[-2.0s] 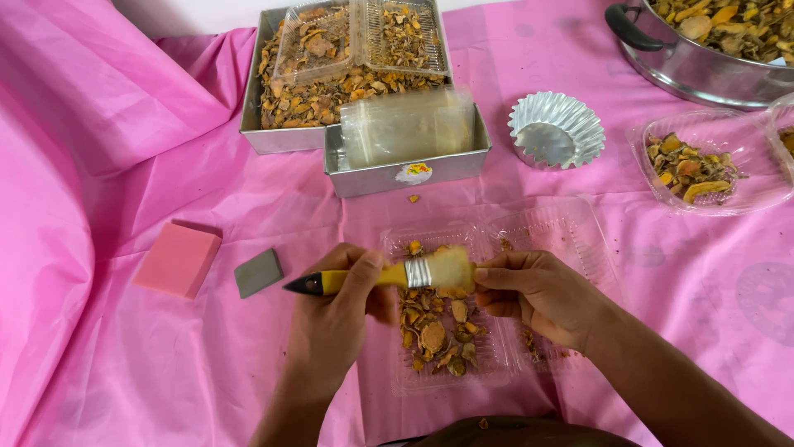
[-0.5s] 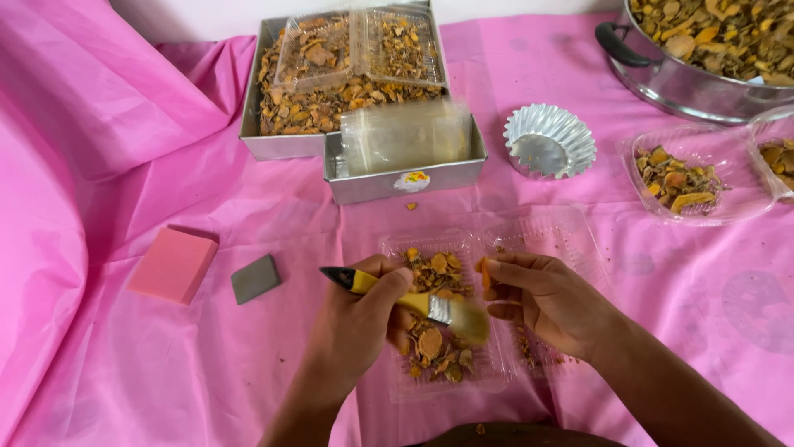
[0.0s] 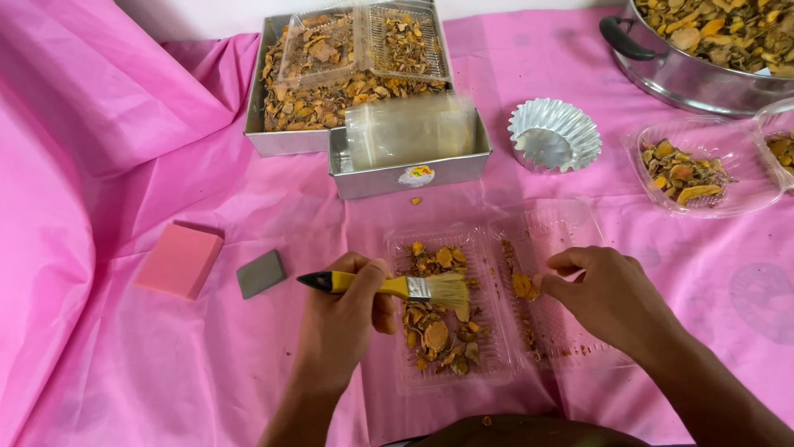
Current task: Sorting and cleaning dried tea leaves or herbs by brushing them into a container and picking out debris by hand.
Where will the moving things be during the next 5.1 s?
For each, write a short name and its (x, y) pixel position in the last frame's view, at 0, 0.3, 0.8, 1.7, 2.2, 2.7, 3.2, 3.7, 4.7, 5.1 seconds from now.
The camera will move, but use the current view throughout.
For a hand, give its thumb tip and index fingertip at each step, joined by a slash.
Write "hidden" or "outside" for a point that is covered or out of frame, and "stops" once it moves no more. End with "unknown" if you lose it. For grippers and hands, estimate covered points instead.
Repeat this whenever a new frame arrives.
yellow-handled paintbrush: (385, 286) (371, 284) (369, 278) (368, 269) (396, 263) (391, 243) (388, 258) (381, 244) (371, 265) (371, 260)
large oval dried herb slice: (435, 335) (435, 335) (435, 335) (471, 311) (490, 246) (480, 249) (476, 252) (473, 253) (462, 254) (467, 263)
left hand: (377, 266)/(388, 284) (364, 268)/(376, 283) (363, 263)/(376, 275) (361, 253)/(372, 270) (384, 241)/(396, 261) (376, 225)/(391, 242) (377, 234)/(388, 254) (364, 223)/(377, 240) (354, 240)/(360, 262) (348, 237)/(364, 253)
right hand: (543, 281)/(546, 275) (476, 305)/(471, 291) (437, 338)/(436, 331) (453, 330)/(459, 321) (494, 251)/(476, 254) (492, 257)/(471, 251) (485, 267)/(469, 250) (479, 268)/(463, 244) (472, 272)/(460, 253) (475, 281)/(458, 261)

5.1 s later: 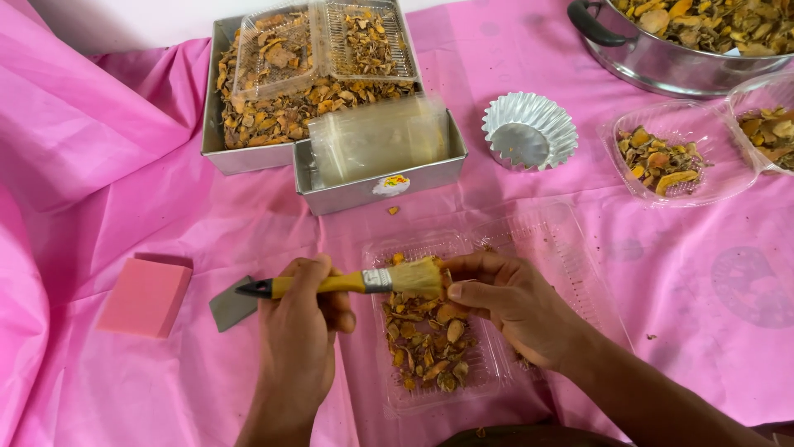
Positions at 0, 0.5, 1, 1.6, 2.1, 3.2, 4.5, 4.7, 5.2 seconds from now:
yellow-handled paintbrush: (344, 282) (362, 298) (351, 293) (352, 283) (357, 299) (362, 295) (359, 274) (356, 269) (371, 282)
large oval dried herb slice: (445, 279) (445, 277) (443, 278) (443, 268) (434, 273) (441, 276) (451, 262) stops
left hand: (317, 260)/(336, 275) (350, 270)/(368, 290) (332, 264)/(339, 288) (332, 261)/(349, 282) (338, 267)/(346, 292) (343, 263)/(353, 288) (339, 251)/(354, 269) (335, 247)/(350, 267) (354, 257)/(370, 275)
right hand: (456, 293)/(438, 271) (455, 288)/(438, 271) (459, 290)/(445, 270) (452, 280)/(433, 260) (449, 287)/(435, 268) (453, 289)/(439, 267) (462, 261)/(438, 243) (458, 269)/(436, 241) (467, 260)/(442, 253)

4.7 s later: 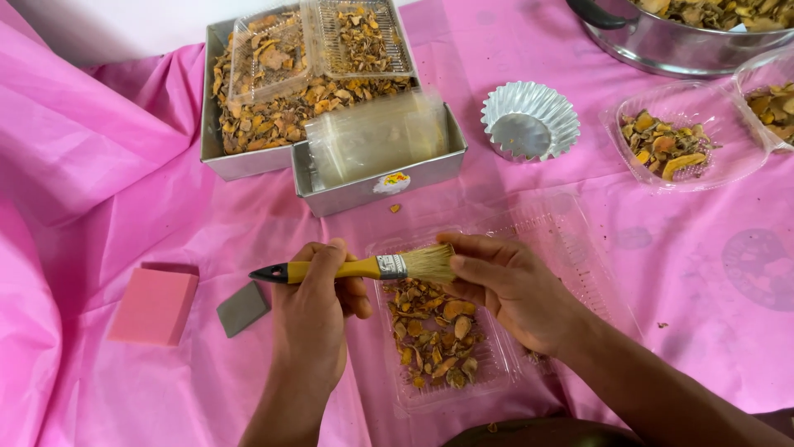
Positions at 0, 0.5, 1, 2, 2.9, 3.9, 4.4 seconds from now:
yellow-handled paintbrush: (355, 268) (370, 281) (350, 272) (361, 280) (369, 280) (342, 268) (371, 284)
large oval dried herb slice: (449, 256) (453, 255) (449, 266) (454, 269) (454, 266) (449, 278) (454, 267)
left hand: (333, 247)/(349, 266) (352, 255)/(369, 274) (337, 246)/(347, 277) (349, 255)/(361, 278) (356, 259)/(370, 278) (324, 245)/(346, 265) (357, 261)/(374, 284)
right hand: (459, 266)/(436, 237) (467, 256)/(442, 250) (463, 269)/(443, 262) (469, 267)/(451, 271) (466, 266)/(444, 265) (462, 275)/(446, 279) (466, 268)/(446, 270)

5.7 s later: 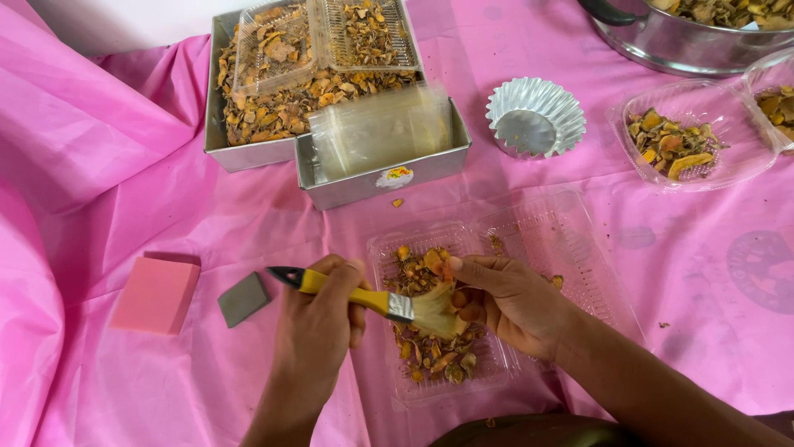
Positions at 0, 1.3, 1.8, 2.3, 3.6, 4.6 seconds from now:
yellow-handled paintbrush: (366, 298) (344, 284) (350, 289) (328, 289) (347, 291) (383, 287)
large oval dried herb slice: (447, 269) (522, 264) (500, 245) stops
left hand: (351, 267)/(363, 296) (335, 260)/(350, 281) (349, 266)/(361, 288) (324, 268)/(336, 290) (335, 269)/(352, 288) (380, 265)/(391, 287)
right hand: (456, 267)/(448, 278) (523, 269)/(531, 247) (434, 320)/(432, 307) (437, 317)/(425, 302) (443, 281)/(435, 273) (464, 261)/(447, 254)

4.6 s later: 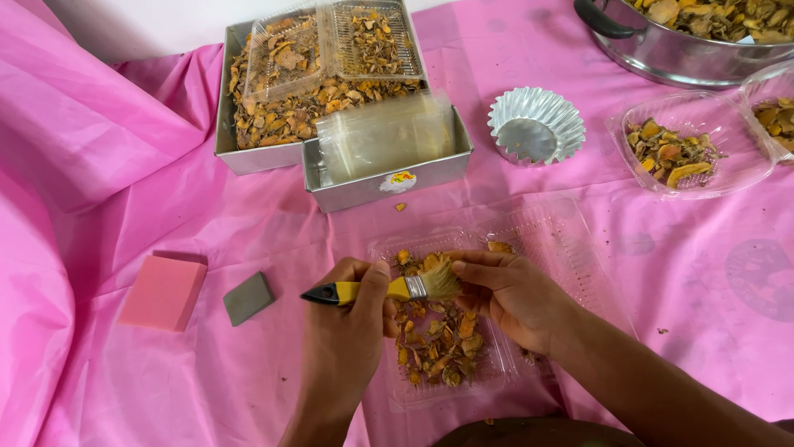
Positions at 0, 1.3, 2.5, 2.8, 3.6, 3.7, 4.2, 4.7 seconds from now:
yellow-handled paintbrush: (385, 289) (377, 294) (377, 277) (363, 283) (350, 288) (348, 290) (360, 292) (376, 292)
narrow brown dried herb slice: (452, 266) (456, 275) (466, 263) (492, 270) (568, 291) stops
oblong orange dried herb slice: (466, 324) (466, 324) (466, 324) (466, 324) (462, 318) (462, 317) (459, 314) (456, 277)
left hand: (382, 267)/(392, 289) (382, 277)/(381, 303) (371, 258)/(385, 277) (356, 264)/(372, 282) (345, 272)/(359, 286) (343, 275)/(357, 287) (359, 276)/(369, 291) (376, 276)/(389, 292)
right hand: (464, 267)/(448, 260) (467, 277)/(461, 267) (471, 263)/(454, 251) (528, 264)/(520, 250) (470, 334)/(473, 341) (469, 336)/(476, 342) (466, 306)/(466, 309) (470, 276)/(459, 266)

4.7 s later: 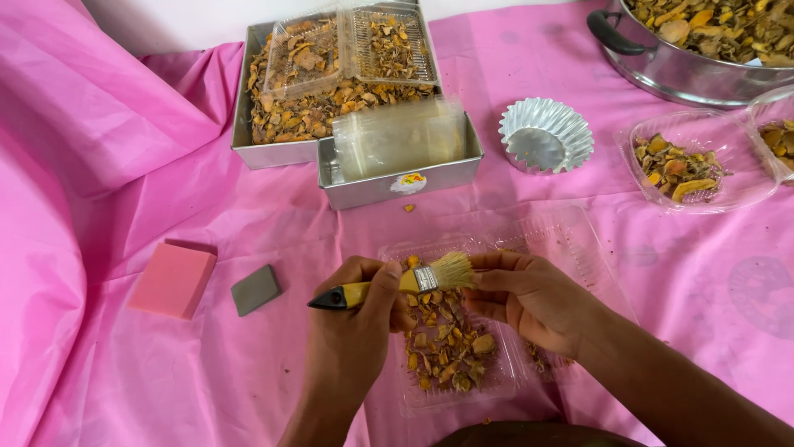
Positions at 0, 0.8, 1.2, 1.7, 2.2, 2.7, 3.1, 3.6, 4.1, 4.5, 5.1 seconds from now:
yellow-handled paintbrush: (392, 284) (387, 285) (378, 295) (403, 295) (371, 283) (370, 291) (356, 289) (354, 288) (357, 292) (368, 298) (368, 289)
oblong orange dried herb slice: (469, 276) (475, 272) (463, 284) (472, 278) (462, 268) (504, 268) hidden hidden hidden hidden hidden
left hand: (393, 269)/(404, 285) (388, 268)/(396, 292) (380, 275)/(387, 303) (412, 281)/(419, 302) (356, 265)/(382, 283) (359, 273)/(375, 288) (348, 269)/(363, 284) (347, 271)/(361, 283) (352, 274)/(362, 290) (366, 284)/(376, 297) (374, 272)/(384, 291)
right hand: (481, 276)/(470, 266) (484, 276)/(475, 267) (477, 285)/(470, 275) (480, 280)/(469, 277) (475, 274)/(465, 270) (513, 272)/(511, 274) (465, 301)/(460, 271) (453, 294)/(439, 276) (474, 280)/(439, 275) (447, 274)/(450, 277) (461, 273)/(456, 268)

